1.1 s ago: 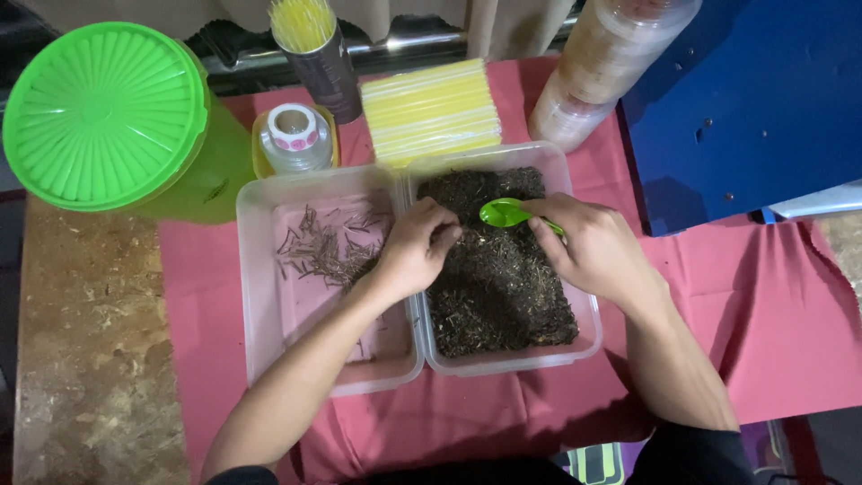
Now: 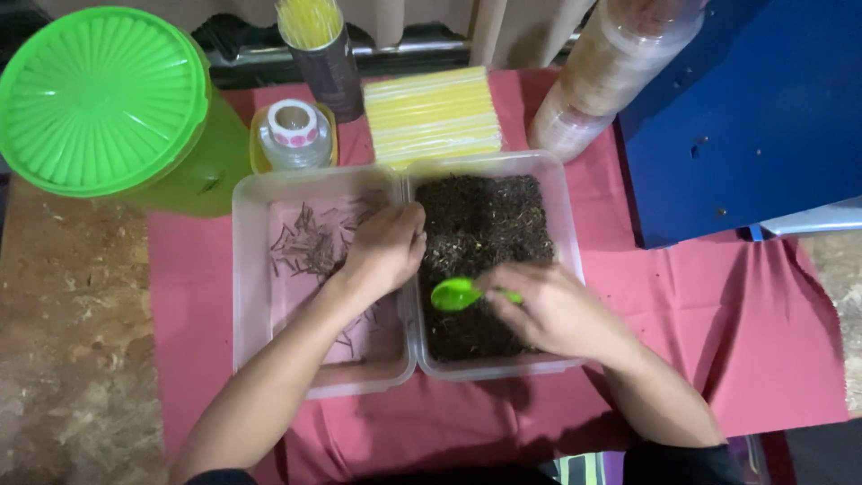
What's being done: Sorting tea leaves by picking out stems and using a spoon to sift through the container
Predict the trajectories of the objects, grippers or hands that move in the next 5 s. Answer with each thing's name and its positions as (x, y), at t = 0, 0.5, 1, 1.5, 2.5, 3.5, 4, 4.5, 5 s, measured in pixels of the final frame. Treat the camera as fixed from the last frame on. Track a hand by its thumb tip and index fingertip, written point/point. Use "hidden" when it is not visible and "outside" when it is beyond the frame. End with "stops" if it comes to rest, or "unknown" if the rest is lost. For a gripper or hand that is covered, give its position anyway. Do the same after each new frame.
green plastic spoon: (466, 292) (493, 226) (469, 283) (519, 234) (539, 194) (513, 202) (499, 206) (518, 190) (502, 186)
left hand: (425, 234)/(416, 233) (421, 232)/(414, 234) (421, 231)/(418, 235) (420, 235)/(415, 237) (419, 233)/(415, 235) (421, 233)/(414, 234) (420, 233)/(413, 235) (414, 226)/(423, 217) (430, 241)/(424, 229)
right hand: (488, 300)/(482, 298) (505, 232)/(501, 223) (486, 285)/(480, 278) (540, 233)/(529, 230) (550, 207)/(541, 194) (521, 247)/(527, 253) (505, 225)/(492, 221) (531, 210)/(525, 192) (520, 206)/(506, 186)

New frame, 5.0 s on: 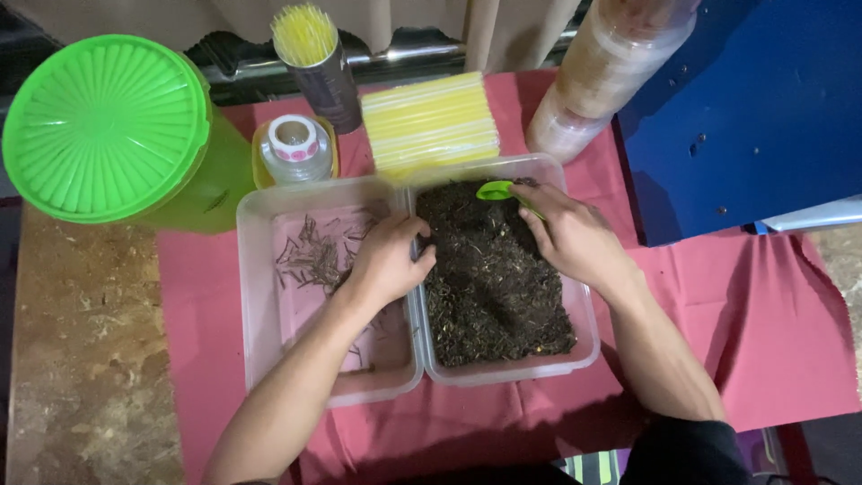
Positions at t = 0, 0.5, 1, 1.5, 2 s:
green plastic spoon: (502, 191) (489, 193) (490, 209) (489, 227) (472, 249)
right hand: (520, 211)/(506, 190) (510, 216)/(496, 194) (505, 213)/(493, 200) (518, 224)/(504, 211) (496, 241)/(479, 232)

